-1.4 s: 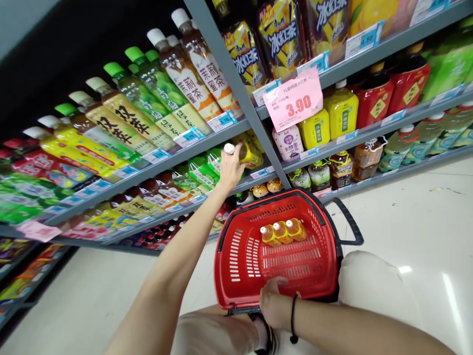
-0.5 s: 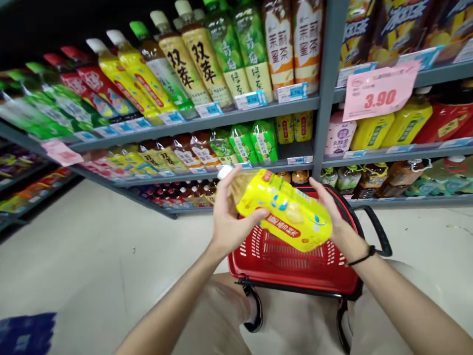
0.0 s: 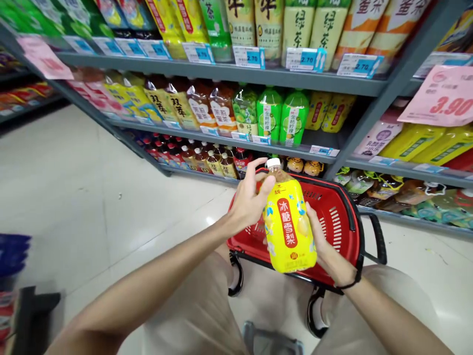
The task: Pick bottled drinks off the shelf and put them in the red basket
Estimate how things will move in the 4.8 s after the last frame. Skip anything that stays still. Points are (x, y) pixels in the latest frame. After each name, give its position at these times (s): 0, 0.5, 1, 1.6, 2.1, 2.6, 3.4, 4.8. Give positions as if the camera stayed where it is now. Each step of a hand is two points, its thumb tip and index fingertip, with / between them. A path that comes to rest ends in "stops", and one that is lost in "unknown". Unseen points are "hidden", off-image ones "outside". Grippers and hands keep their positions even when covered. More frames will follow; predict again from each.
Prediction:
large yellow-label pear drink bottle: (287, 219) (311, 195) (330, 202) (322, 205) (331, 241) (315, 247) (315, 216) (313, 211)
left hand: (275, 176)/(267, 159) (306, 222)/(298, 171) (309, 253)/(317, 184) (306, 251)/(311, 194) (323, 283)/(343, 258) (321, 305)/(340, 278) (298, 234)/(333, 217) (287, 229)/(321, 210)
right hand: (302, 200)/(277, 213) (330, 188)/(301, 189) (354, 184)/(318, 181) (345, 183)/(320, 181) (350, 188)/(317, 193) unknown

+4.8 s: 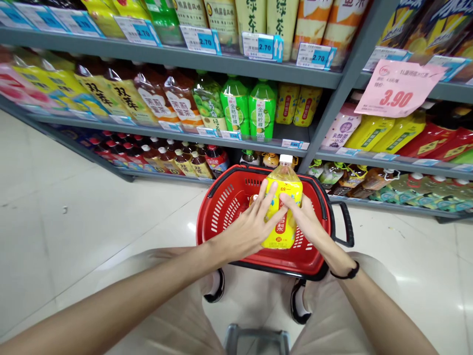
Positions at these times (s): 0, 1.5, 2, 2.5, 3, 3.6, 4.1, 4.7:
large yellow-label pear drink bottle: (281, 205) (300, 230) (320, 240) (296, 221) (284, 199) (280, 197) (280, 200) (282, 203)
left hand: (258, 227)/(288, 203) (281, 251)/(299, 233) (297, 289)/(322, 284) (284, 249)/(312, 240) (272, 228)/(271, 181) (269, 216)/(266, 177) (270, 218)/(265, 177) (279, 220)/(269, 190)

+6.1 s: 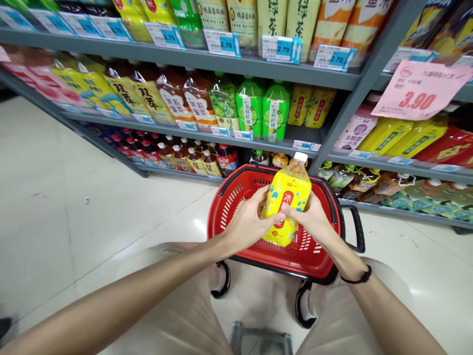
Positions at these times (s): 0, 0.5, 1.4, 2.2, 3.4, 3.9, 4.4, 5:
large yellow-label pear drink bottle: (287, 202) (287, 200) (279, 201) (265, 201) (265, 230) (279, 243) (263, 239) (268, 198)
left hand: (284, 215)/(276, 187) (282, 219)/(278, 189) (277, 199)/(272, 179) (258, 185)/(277, 187) (273, 242)/(282, 201) (296, 234)/(288, 194) (272, 190)/(272, 205) (249, 162)/(258, 172)
right hand: (279, 206)/(290, 191) (277, 216)/(291, 186) (298, 192)/(291, 183) (283, 193)/(256, 201) (266, 273)/(255, 255) (257, 229)/(250, 226) (266, 206)/(241, 232) (296, 186)/(260, 205)

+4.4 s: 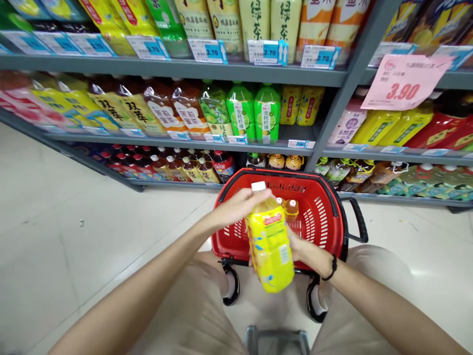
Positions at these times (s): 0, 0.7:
large yellow-label pear drink bottle: (269, 242) (269, 200)
left hand: (274, 192)/(275, 206) (247, 166)/(257, 175)
right hand: (268, 208)/(246, 236) (296, 185)/(262, 208)

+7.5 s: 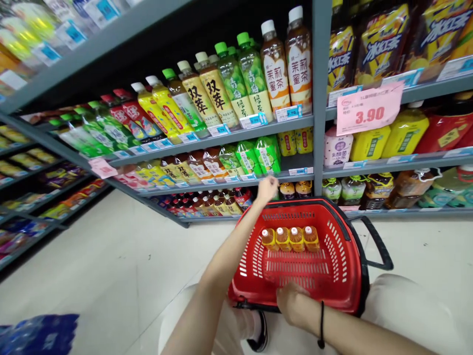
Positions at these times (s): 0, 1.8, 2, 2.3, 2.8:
large green lime drink bottle: (268, 155) (258, 200) (256, 246) (257, 255) (277, 242)
left hand: (278, 181)/(279, 183) (236, 182)/(240, 173) (239, 224)/(249, 206) (243, 255)/(249, 214) (262, 247)/(267, 225)
right hand: (290, 315)/(285, 316) (267, 237)/(263, 253) (271, 223)/(252, 244) (261, 255)/(255, 244) (285, 215)/(262, 236)

